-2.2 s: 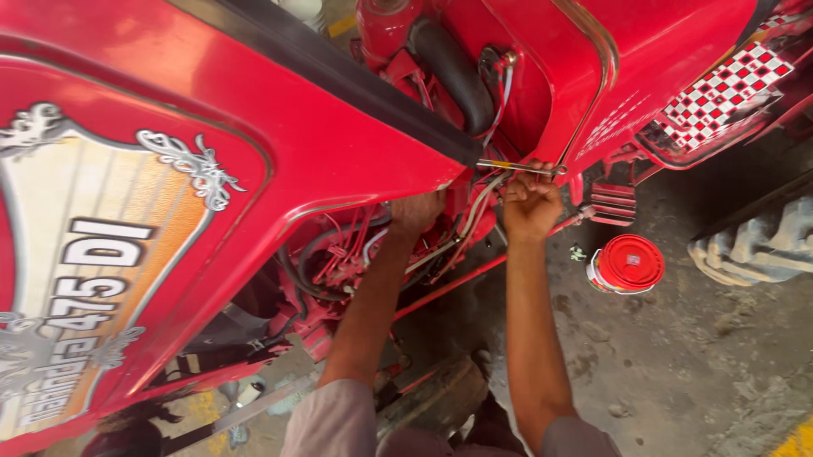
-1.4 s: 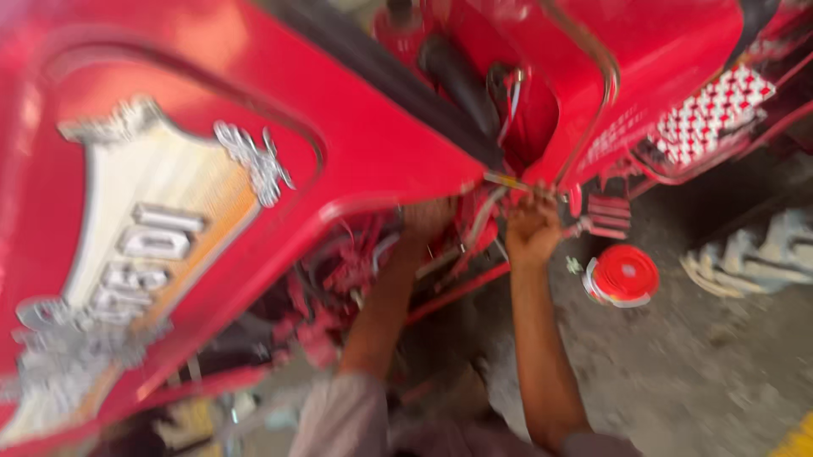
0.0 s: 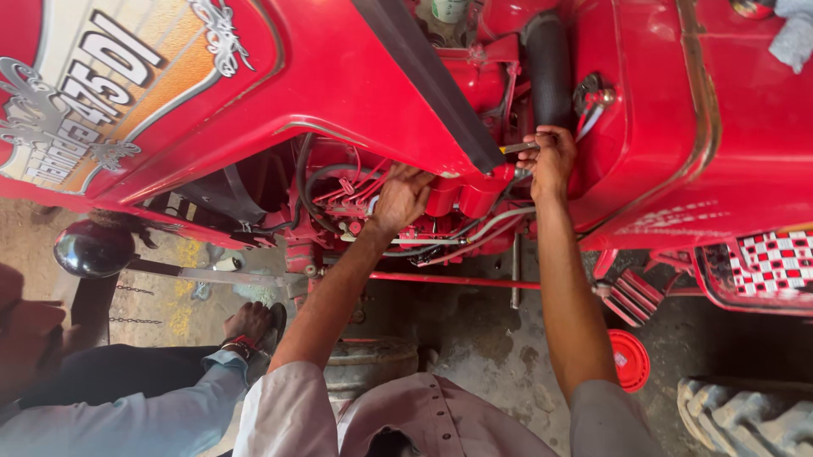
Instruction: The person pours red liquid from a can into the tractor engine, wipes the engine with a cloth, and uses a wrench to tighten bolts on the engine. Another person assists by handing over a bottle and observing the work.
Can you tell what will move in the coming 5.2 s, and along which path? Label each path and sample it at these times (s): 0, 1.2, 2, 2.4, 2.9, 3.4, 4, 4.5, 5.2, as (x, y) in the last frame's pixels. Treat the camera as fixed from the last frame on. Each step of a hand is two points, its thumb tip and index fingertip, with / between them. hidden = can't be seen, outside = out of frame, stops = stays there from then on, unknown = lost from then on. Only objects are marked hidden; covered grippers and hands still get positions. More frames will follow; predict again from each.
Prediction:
metal wrench with yellow band: (518, 147) (495, 144) (501, 153) (504, 137) (532, 186) (515, 206) (509, 212) (512, 220) (528, 199)
left hand: (425, 188)/(437, 170) (464, 192)/(435, 147) (472, 199)/(446, 164) (446, 169)/(445, 159) (480, 166)/(478, 163) (474, 166)/(474, 158) (473, 168)/(474, 152) (481, 173)/(478, 163) (470, 165)/(474, 160)
right hand: (541, 135)/(543, 127) (527, 136)/(530, 136) (532, 144)/(529, 134) (551, 130)/(536, 133) (574, 199)/(563, 194) (581, 245)/(573, 230) (566, 273)/(557, 253) (555, 266)/(548, 255) (591, 229)/(586, 219)

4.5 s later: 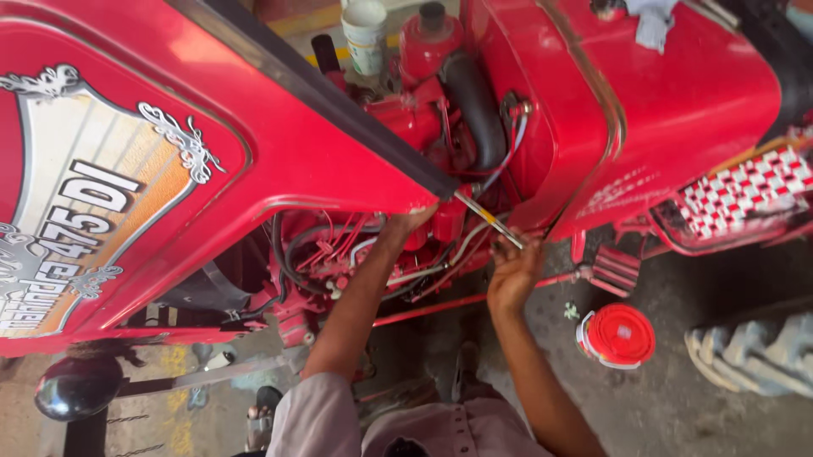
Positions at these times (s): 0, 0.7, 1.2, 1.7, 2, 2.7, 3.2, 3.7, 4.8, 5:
metal wrench with yellow band: (486, 217) (494, 195) (498, 186) (501, 195) (499, 200) (492, 185) (464, 171) (449, 163) (446, 192) (450, 185)
left hand: (446, 187)/(440, 179) (434, 183)/(436, 178) (437, 175)/(432, 161) (442, 188)/(434, 171) (446, 194)/(437, 177) (407, 202)/(400, 196) (407, 203)/(402, 200) (407, 203)/(396, 185) (427, 194)/(426, 189) (395, 199)/(387, 185)
right hand: (538, 244)/(529, 237) (556, 202)/(549, 195) (518, 208)/(529, 183) (520, 220)/(530, 200) (526, 217)/(530, 204) (494, 174)/(489, 174) (493, 155)/(488, 155) (489, 160)/(483, 152) (455, 191)/(453, 199) (460, 178)/(462, 188)

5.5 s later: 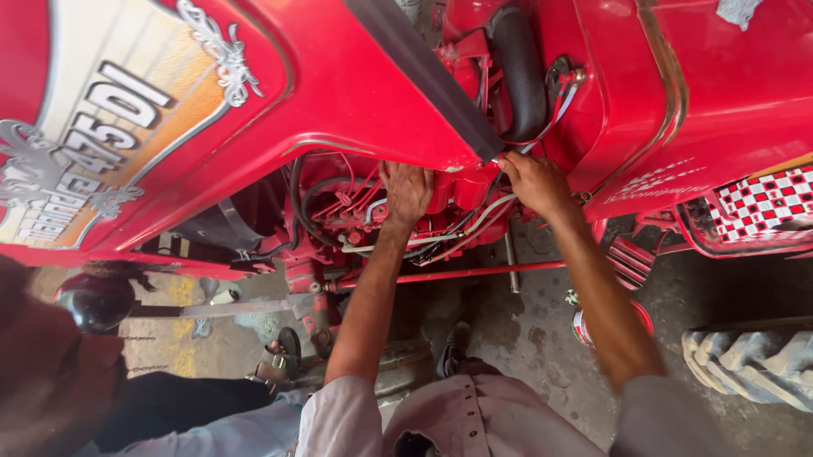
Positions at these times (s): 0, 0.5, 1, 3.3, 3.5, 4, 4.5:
light blue-grey cloth: (737, 11) (737, 11) hidden (768, 153) (530, 266) (464, 222) (496, 186)
left hand: (430, 161)/(421, 141) (427, 177)/(429, 163) (421, 166)/(422, 156) (662, 134)/(659, 111) (462, 232)/(456, 231) (459, 184)/(453, 170) (494, 193)/(483, 163)
right hand: (503, 161)/(511, 162) (509, 171)/(513, 174) (478, 155)/(470, 144) outside (746, 169)/(739, 166) (529, 238)/(517, 236) (529, 232)/(518, 229)

